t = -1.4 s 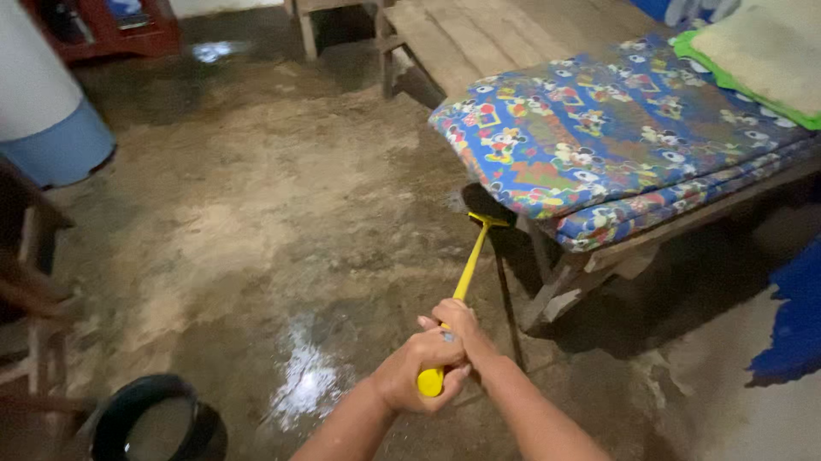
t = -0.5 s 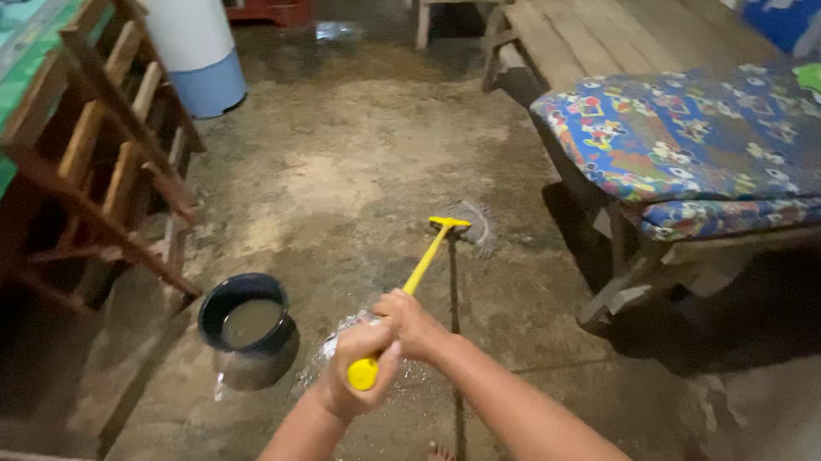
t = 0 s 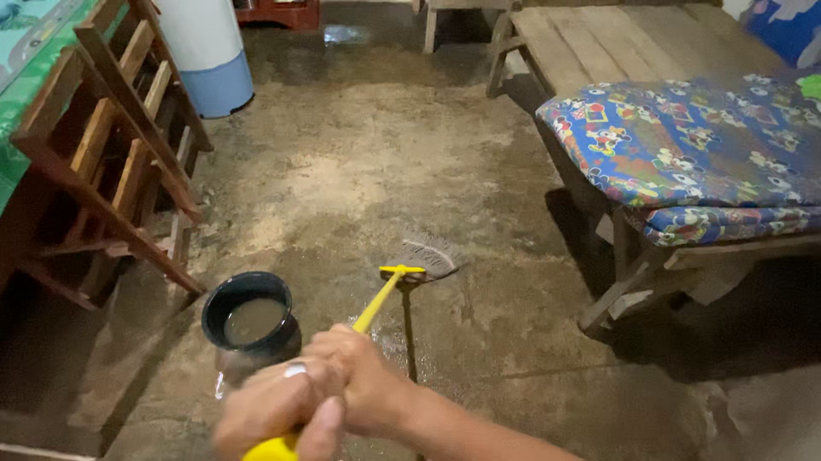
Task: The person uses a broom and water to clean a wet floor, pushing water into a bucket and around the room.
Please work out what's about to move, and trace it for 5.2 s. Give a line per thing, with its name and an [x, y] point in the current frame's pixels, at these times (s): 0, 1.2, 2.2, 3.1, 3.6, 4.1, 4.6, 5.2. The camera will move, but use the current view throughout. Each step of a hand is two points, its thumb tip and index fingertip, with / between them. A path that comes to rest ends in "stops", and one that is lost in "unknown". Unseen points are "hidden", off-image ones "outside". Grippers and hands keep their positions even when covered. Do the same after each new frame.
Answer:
yellow-handled string mop: [375, 307] [403, 311] [585, 406] [646, 444] [601, 383] [646, 447] [648, 456] [658, 407]
left hand: [329, 401]/[326, 401] [412, 424]/[397, 437] outside outside outside outside outside outside
right hand: [304, 386]/[326, 377] [370, 374]/[375, 375] outside outside [537, 427]/[549, 436] outside outside [551, 436]/[559, 437]

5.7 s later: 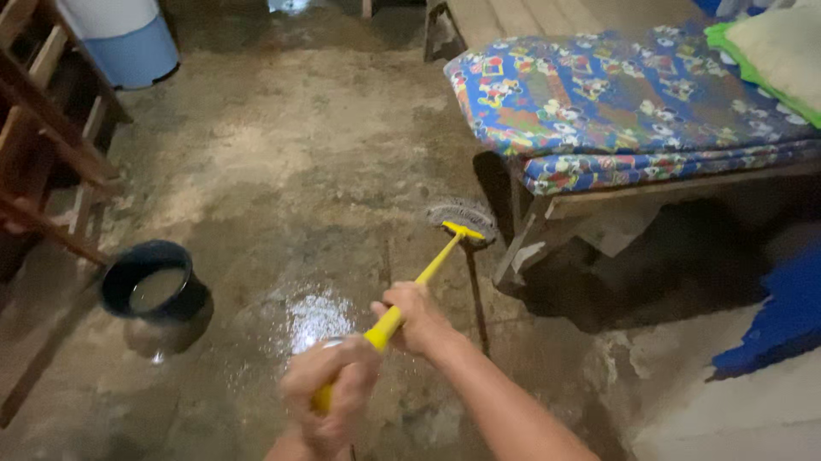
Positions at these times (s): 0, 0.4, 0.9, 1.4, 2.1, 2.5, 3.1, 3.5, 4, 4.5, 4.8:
yellow-handled string mop: [430, 270] [420, 229] [419, 194] [405, 193] [396, 188] [366, 195] [407, 195] [396, 194] [363, 186] [284, 141] [308, 119]
left hand: [360, 364]/[362, 379] [341, 291]/[328, 309] [346, 236]/[346, 244] [306, 222]/[310, 228] [290, 199]/[287, 215] [199, 196]/[210, 206] [273, 187]/[280, 211] [236, 195]/[250, 207] [195, 181]/[192, 208] [207, 197]/[214, 191] [251, 154]/[260, 157]
right hand: [376, 310]/[391, 317] [369, 285]/[382, 278] [382, 222]/[382, 229] [365, 221]/[371, 238] [354, 224]/[367, 236] [317, 241]/[318, 236] [371, 231]/[380, 239] [360, 233]/[372, 238] [342, 219]/[349, 214] [244, 216]/[255, 209] [267, 170]/[285, 178]

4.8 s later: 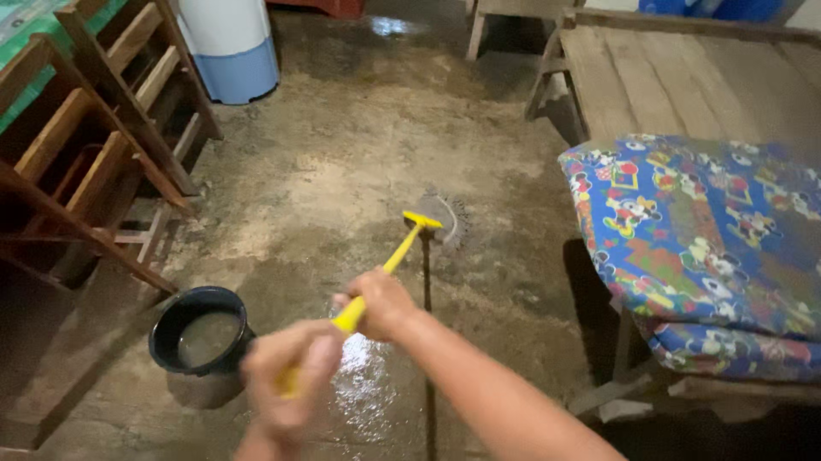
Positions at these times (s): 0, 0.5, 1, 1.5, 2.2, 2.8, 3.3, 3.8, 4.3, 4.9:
yellow-handled string mop: [394, 261] [448, 269] [467, 269] outside [316, 418] [366, 405] [368, 378] [433, 274] [465, 241] [412, 317]
left hand: [323, 344]/[332, 342] [334, 362]/[345, 365] [406, 352]/[411, 374] outside outside outside outside [307, 370]/[319, 370] [390, 304]/[393, 295] [307, 420]/[320, 426]
right hand: [335, 301]/[353, 308] [383, 323]/[385, 321] [408, 317]/[423, 310] outside outside/[297, 459] [327, 445]/[350, 443] [295, 430]/[326, 435] [366, 339]/[376, 335] [403, 282]/[417, 289] [336, 354]/[363, 357]

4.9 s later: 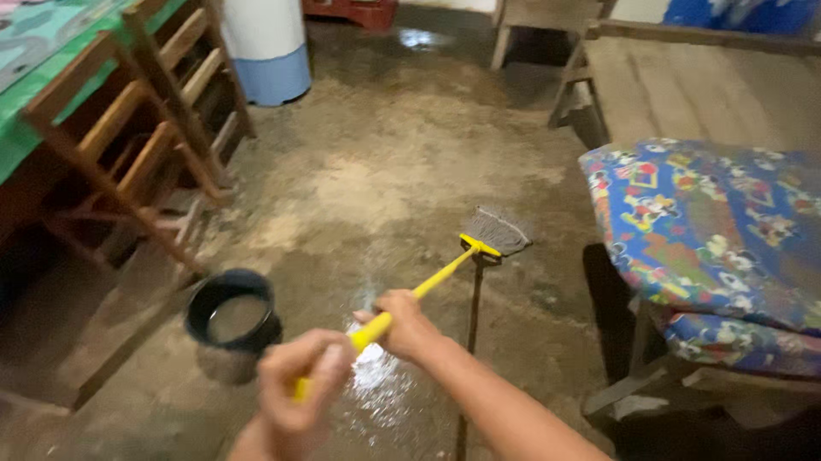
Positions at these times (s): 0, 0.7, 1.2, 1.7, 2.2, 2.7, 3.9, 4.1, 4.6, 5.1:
yellow-handled string mop: [428, 284] [394, 302] [420, 284] [327, 355] [371, 303] [397, 219] [425, 230] [403, 286] [392, 315] [383, 307]
left hand: [336, 352]/[346, 361] [292, 431]/[293, 427] [362, 371]/[368, 385] outside [315, 416]/[324, 416] [383, 265]/[385, 275] [426, 288]/[422, 301] [342, 388]/[346, 391] [372, 436]/[376, 445] [338, 449]/outside
right hand: [358, 319]/[382, 324] [327, 360]/[346, 356] [368, 327]/[377, 318] [250, 443]/[280, 420] [331, 370]/[348, 359] [368, 271]/[376, 266] [387, 287]/[404, 281] [349, 364]/[359, 353] [356, 371]/[372, 363] [346, 378]/[353, 372]

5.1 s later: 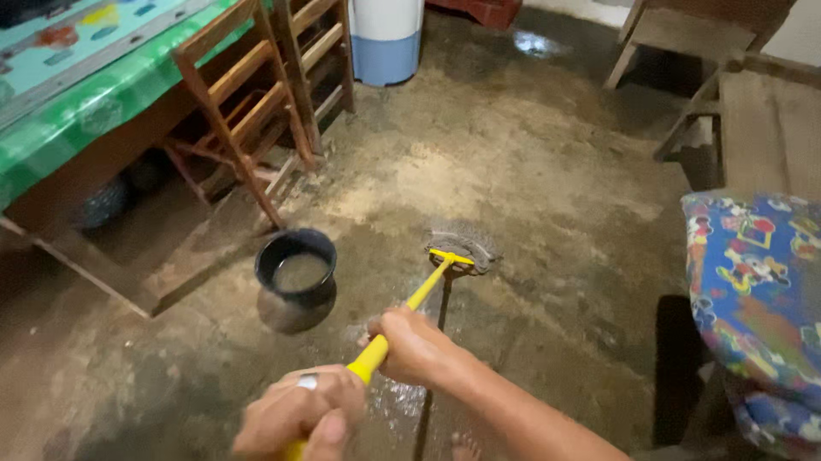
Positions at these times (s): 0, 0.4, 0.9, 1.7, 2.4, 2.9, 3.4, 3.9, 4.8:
yellow-handled string mop: [418, 296] [468, 208] [491, 175] [501, 181] [420, 281] [422, 264] [420, 229] [445, 176] [475, 140]
left hand: [341, 412]/[329, 429] [444, 260]/[444, 269] [483, 217]/[481, 221] [486, 222]/[490, 225] [324, 349]/[337, 365] [411, 348]/[415, 359] [401, 286]/[403, 298] [417, 227]/[426, 236] [446, 169]/[448, 177]
right hand: [368, 354]/[375, 350] [429, 268]/[441, 266] [450, 230]/[452, 230] [459, 237]/[463, 234] [365, 353]/[358, 338] [400, 320]/[403, 313] [396, 293]/[393, 284] [410, 258]/[414, 252] [434, 211]/[434, 209]

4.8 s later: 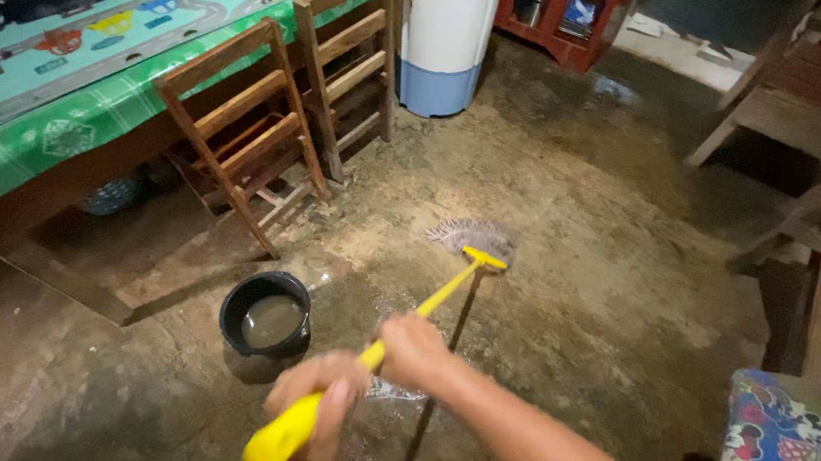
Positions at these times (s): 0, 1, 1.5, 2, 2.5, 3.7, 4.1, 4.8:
yellow-handled string mop: [436, 300] outside [289, 432] [358, 309] [404, 258] [417, 198] [415, 168] [429, 171]
left hand: [340, 387]/[349, 389] outside outside [303, 411]/[307, 418] [327, 338]/[326, 354] [342, 236]/[349, 239] [340, 190]/[345, 196] [345, 177]/[347, 184]
right hand: [370, 364]/[375, 357] outside outside [329, 374]/[333, 363] [349, 338]/[359, 325] [369, 263]/[379, 254] [365, 221]/[369, 217] [371, 209]/[374, 204]

